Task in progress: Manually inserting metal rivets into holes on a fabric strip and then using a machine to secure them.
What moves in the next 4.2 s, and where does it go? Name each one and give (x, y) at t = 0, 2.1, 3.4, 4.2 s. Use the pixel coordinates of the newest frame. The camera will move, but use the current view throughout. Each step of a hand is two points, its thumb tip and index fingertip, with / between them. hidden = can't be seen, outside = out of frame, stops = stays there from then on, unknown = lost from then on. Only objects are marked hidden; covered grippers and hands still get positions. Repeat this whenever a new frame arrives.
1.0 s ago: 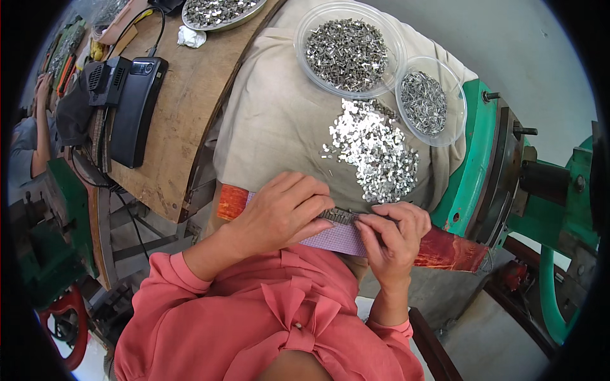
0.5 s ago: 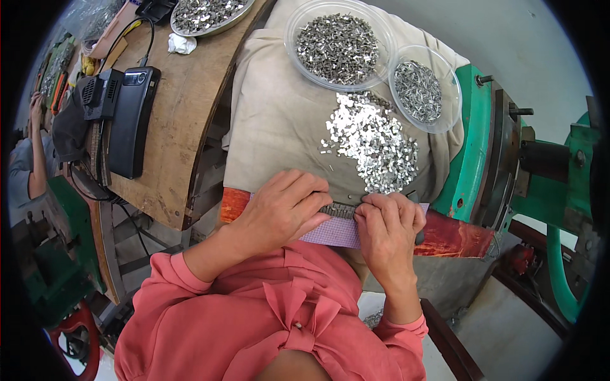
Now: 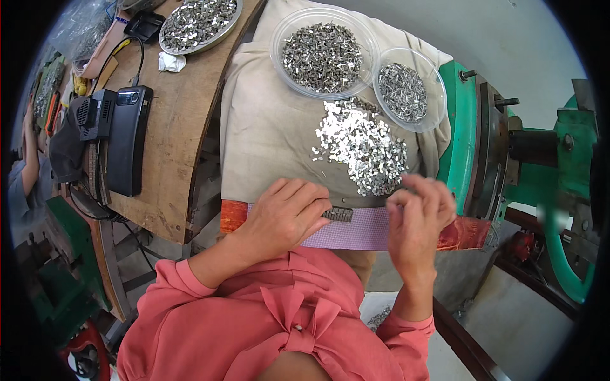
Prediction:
slotted dark metal jig bar: (326, 212) (348, 225) (342, 213) (335, 212)
right hand: (390, 206)/(392, 201) (512, 269)/(511, 239) (366, 217)/(371, 213) (359, 225)/(363, 217)

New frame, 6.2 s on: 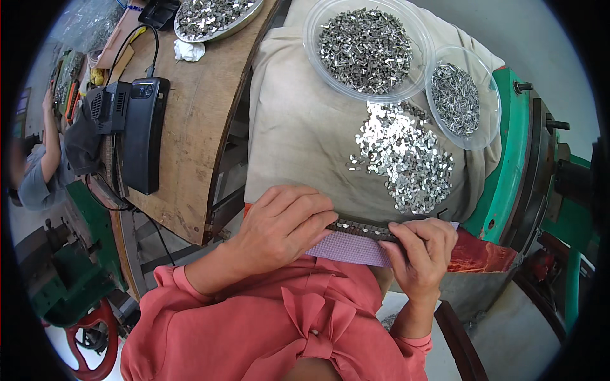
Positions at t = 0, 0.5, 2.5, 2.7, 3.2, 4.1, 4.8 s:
slotted dark metal jig bar: (360, 229) (365, 218) (360, 215) (367, 218) stops
left hand: (322, 232)/(330, 216) (334, 222)/(338, 208) (327, 195)/(333, 182) (328, 198)/(333, 184) (308, 193)/(316, 179) (270, 172)/(284, 156) (454, 92)/(457, 74)
right hand: (382, 243)/(393, 226) (387, 234)/(400, 219) (387, 184)/(397, 180) (451, 145)/(462, 144) (420, 74)/(423, 73) (407, 73)/(414, 66) (460, 88)/(455, 90)

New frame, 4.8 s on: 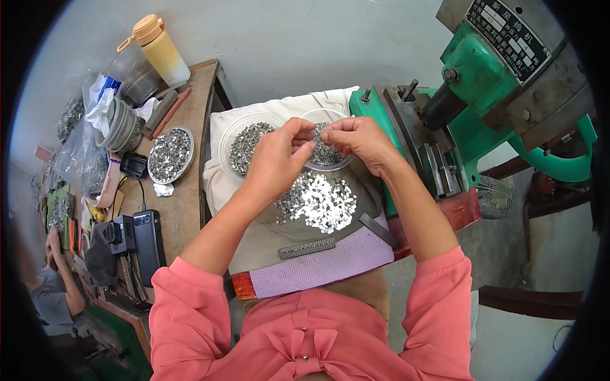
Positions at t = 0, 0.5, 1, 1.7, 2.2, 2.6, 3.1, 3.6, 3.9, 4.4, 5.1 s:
slotted dark metal jig bar: (307, 248) (307, 248) (307, 248) (307, 248) (307, 248) (299, 250) (294, 252) (297, 252) (297, 252) (301, 251) (305, 251)
left hand: (311, 142)/(310, 130) (318, 134)/(318, 131) (321, 134)/(319, 134) (309, 156)/(309, 145) (293, 226)/(296, 215) (293, 263)/(289, 246) (288, 264)/(282, 251) (290, 260)/(284, 254) (292, 261)/(285, 255) (296, 262)/(288, 256) (298, 261)/(291, 255)
right hand: (320, 135)/(321, 138) (328, 127)/(323, 132) (324, 127)/(320, 133) (328, 132)/(329, 136) (321, 177)/(321, 179) (313, 230)/(315, 229) (310, 239)/(305, 233) (305, 239)/(301, 233) (303, 241)/(299, 236) (310, 236)/(309, 231) (310, 239)/(311, 233)

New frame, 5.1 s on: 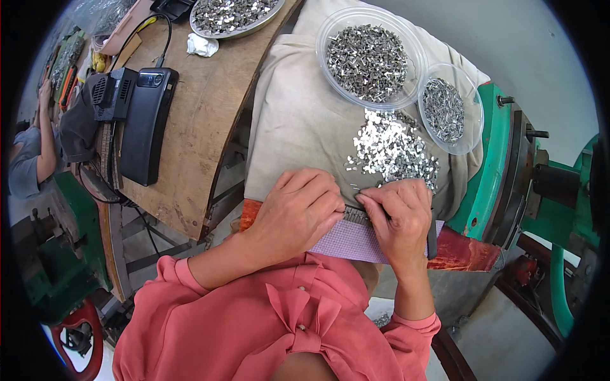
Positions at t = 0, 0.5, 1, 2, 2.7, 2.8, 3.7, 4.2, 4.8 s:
slotted dark metal jig bar: (354, 215) (356, 216) (350, 214) (339, 208) (333, 206) (332, 206) (331, 205) (331, 205) (338, 207)
left hand: (335, 218)/(334, 209) (338, 222)/(341, 212) (333, 220)/(334, 204) (316, 215)/(314, 199) stops
right hand: (362, 200)/(369, 196) (363, 199)/(369, 195) (363, 201)/(369, 196) (349, 198)/(353, 192) (332, 198)/(337, 192) (334, 198)/(339, 192) (332, 199)/(339, 193) (336, 202)/(342, 196) (347, 208)/(353, 201)

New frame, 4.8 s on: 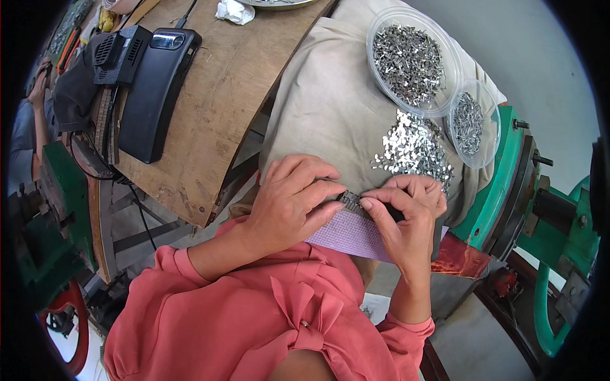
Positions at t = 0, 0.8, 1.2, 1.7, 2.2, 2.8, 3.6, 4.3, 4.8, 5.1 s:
left hand: (334, 207)/(338, 191) (333, 206)/(336, 192) (328, 207)/(335, 190) (330, 207)/(334, 191) (328, 206)/(333, 190) (327, 206)/(332, 191) (327, 210)/(332, 194) (326, 209)/(331, 194) stops
right hand: (363, 205)/(370, 200) (368, 209)/(375, 202) (372, 211)/(378, 204) (377, 214)/(384, 208) (384, 218)/(390, 213) (387, 217)/(393, 214) (379, 196)/(385, 191) (400, 202)/(406, 203) (415, 213)/(414, 207) (400, 217)/(400, 214)

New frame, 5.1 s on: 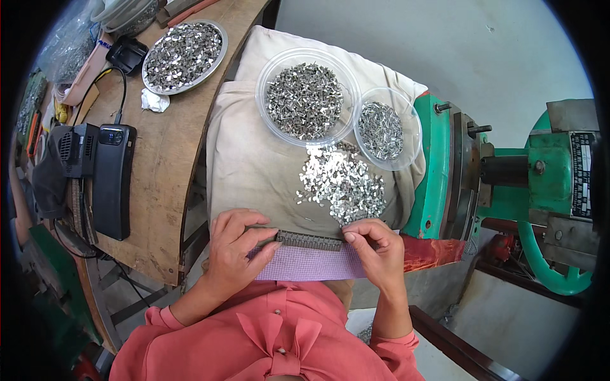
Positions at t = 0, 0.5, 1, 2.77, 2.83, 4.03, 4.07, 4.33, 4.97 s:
right hand: (347, 236)/(346, 233) (337, 241)/(337, 235) (319, 234)/(321, 225) (343, 244)/(346, 236) (342, 244)/(346, 236) (342, 264)/(351, 259) (342, 264)/(351, 259) (345, 263)/(354, 258) (347, 254)/(349, 248)

